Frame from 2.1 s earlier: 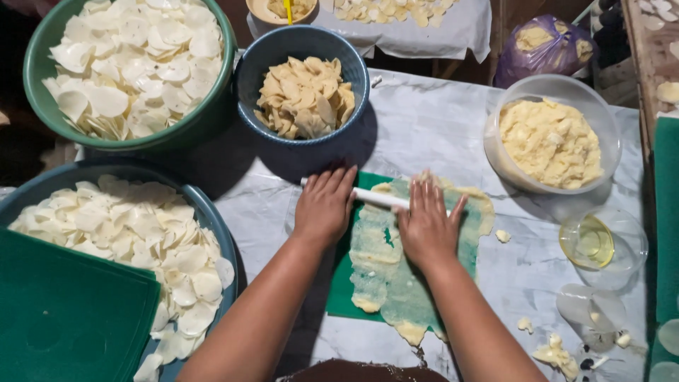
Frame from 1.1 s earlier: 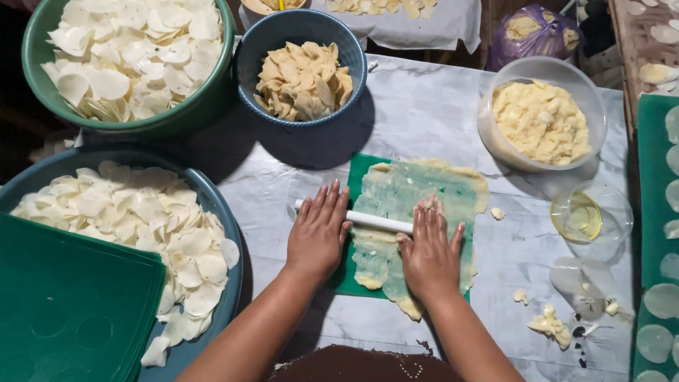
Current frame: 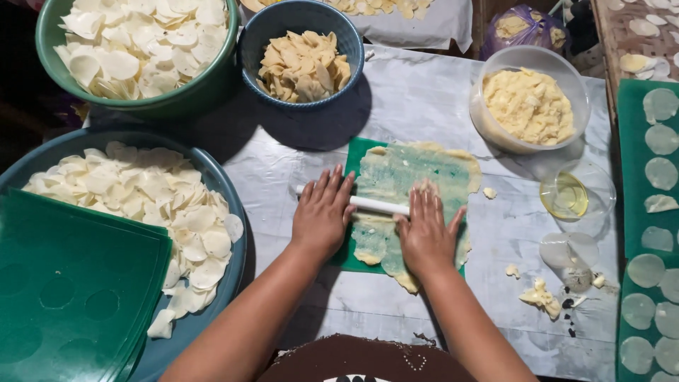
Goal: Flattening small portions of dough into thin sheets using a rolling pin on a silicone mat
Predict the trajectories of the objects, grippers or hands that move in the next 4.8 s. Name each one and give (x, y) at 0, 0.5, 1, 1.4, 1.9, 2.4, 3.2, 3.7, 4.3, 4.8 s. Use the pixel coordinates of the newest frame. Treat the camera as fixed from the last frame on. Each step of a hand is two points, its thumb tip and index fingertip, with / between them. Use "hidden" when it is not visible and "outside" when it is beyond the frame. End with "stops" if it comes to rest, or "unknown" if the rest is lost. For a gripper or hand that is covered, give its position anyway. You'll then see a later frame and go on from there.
white rolling pin: (371, 204) (365, 197) (375, 223) (370, 232) (372, 235) (371, 241) (383, 245) (390, 254) (390, 282) (393, 222)
left hand: (355, 207)/(351, 175) (360, 158)/(343, 129) (355, 181)/(341, 150) (352, 209)/(343, 180) (351, 198)/(336, 164) (345, 217)/(337, 190) (355, 252)/(355, 218) (362, 219)/(353, 184) (315, 286)/(328, 268) (337, 226)/(345, 217)
right hand: (397, 214)/(413, 189) (391, 168)/(406, 147) (398, 192)/(412, 172) (392, 230)/(403, 202) (400, 215)/(411, 190) (395, 231)/(407, 204) (414, 232)/(418, 207) (426, 237)/(436, 210) (473, 304)/(471, 290) (403, 268)/(406, 238)

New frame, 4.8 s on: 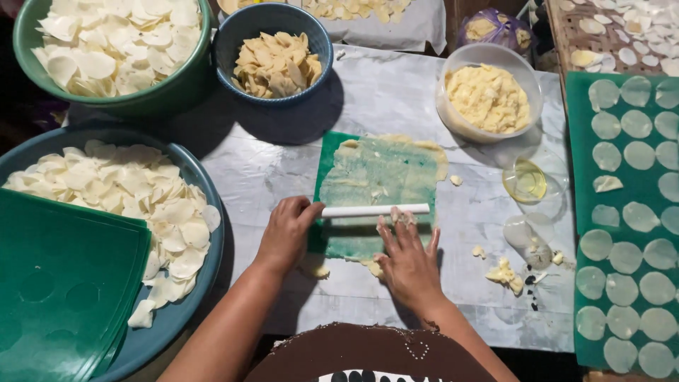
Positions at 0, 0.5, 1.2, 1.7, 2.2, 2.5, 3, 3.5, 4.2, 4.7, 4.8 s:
white rolling pin: (366, 211) (356, 158) (358, 153) (353, 151) (360, 202) (352, 178) (352, 191) (359, 202) (351, 176) (349, 174) (350, 189)
left hand: (312, 217)/(320, 207) (342, 162)/(334, 137) (344, 139)/(335, 127) (321, 154)/(325, 141) (325, 198)/(323, 173) (331, 151)/(319, 136) (331, 172)/(321, 149) (322, 208)/(318, 177) (337, 179)/(319, 151) (335, 174)/(319, 143) (333, 203)/(319, 171)
right hand: (375, 254)/(378, 226) (359, 173)/(372, 144) (363, 151)/(381, 128) (382, 164)/(380, 150) (370, 212)/(381, 188) (368, 149)/(380, 127) (369, 193)/(378, 165) (368, 226)/(382, 192) (351, 189)/(364, 160) (351, 184)/(374, 152) (354, 217)/(374, 190)

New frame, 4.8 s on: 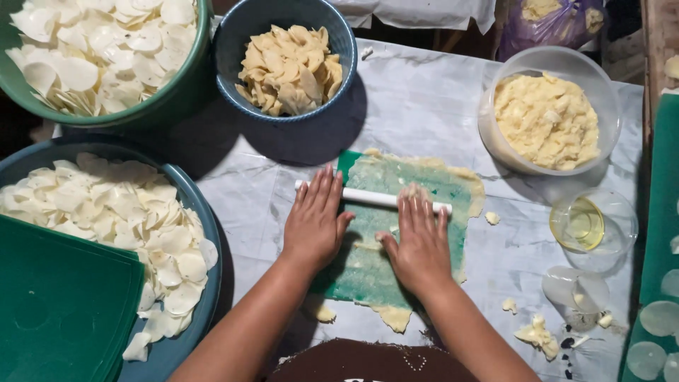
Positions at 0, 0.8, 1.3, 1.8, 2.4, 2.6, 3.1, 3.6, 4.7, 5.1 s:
white rolling pin: (373, 197) (376, 216) (372, 229) (370, 260) (362, 258) (359, 241) (366, 241) stops
ragged strip of dough: hidden hidden hidden hidden hidden hidden hidden hidden (554, 338) (575, 331)
left hand: (353, 213)/(339, 175) (344, 175)/(333, 144) (346, 178)/(325, 143) (337, 245)/(330, 210) (328, 254)/(321, 218) (331, 211)/(316, 180) (330, 210)/(317, 178) (330, 211)/(314, 176) (327, 218)/(311, 183) (328, 217)/(313, 184)
right hand: (376, 230)/(400, 197) (423, 188)/(441, 164) (414, 199)/(434, 172) (395, 270)/(408, 235) (386, 270)/(400, 232) (383, 234)/(396, 201) (349, 269)/(355, 263) (352, 285)/(358, 278) (557, 337)/(552, 335) (584, 325)/(572, 316)

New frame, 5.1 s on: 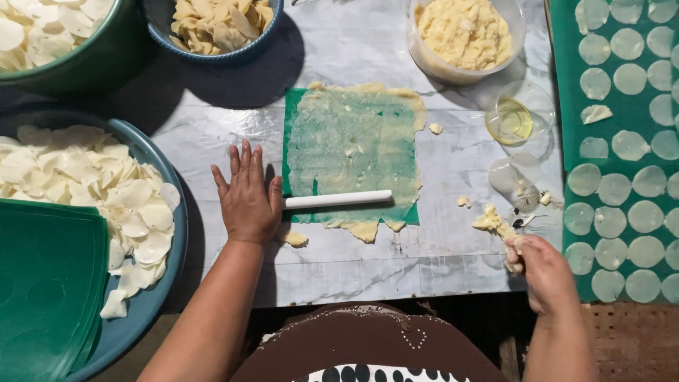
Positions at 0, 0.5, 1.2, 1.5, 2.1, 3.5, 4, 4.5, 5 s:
white rolling pin: (321, 201) (323, 200) (323, 200) (317, 202) (313, 206) (330, 216) (325, 191) (319, 195) (317, 207)
small oblong dough scrap: (294, 239) (294, 239) (294, 239) (294, 239) (292, 235) (311, 190) stops
ragged strip of dough: (512, 246) (518, 242) (519, 248) (505, 245) (501, 242) (506, 283) stops
left hand: (277, 178)/(257, 148) (276, 178)/(257, 148) (274, 178)/(254, 149) (268, 178)/(250, 149) (289, 238)/(282, 236) (277, 226)/(285, 209) (289, 184)/(289, 172) (294, 184)/(281, 157) (298, 208)/(288, 174)
right hand: (521, 243)/(511, 239) (530, 246)/(523, 236) (514, 280)/(517, 271) (519, 244)/(506, 241) (496, 243)/(496, 219) (385, 219)/(372, 202) (361, 194)/(365, 174) (360, 188)/(371, 160) (360, 205)/(375, 175)

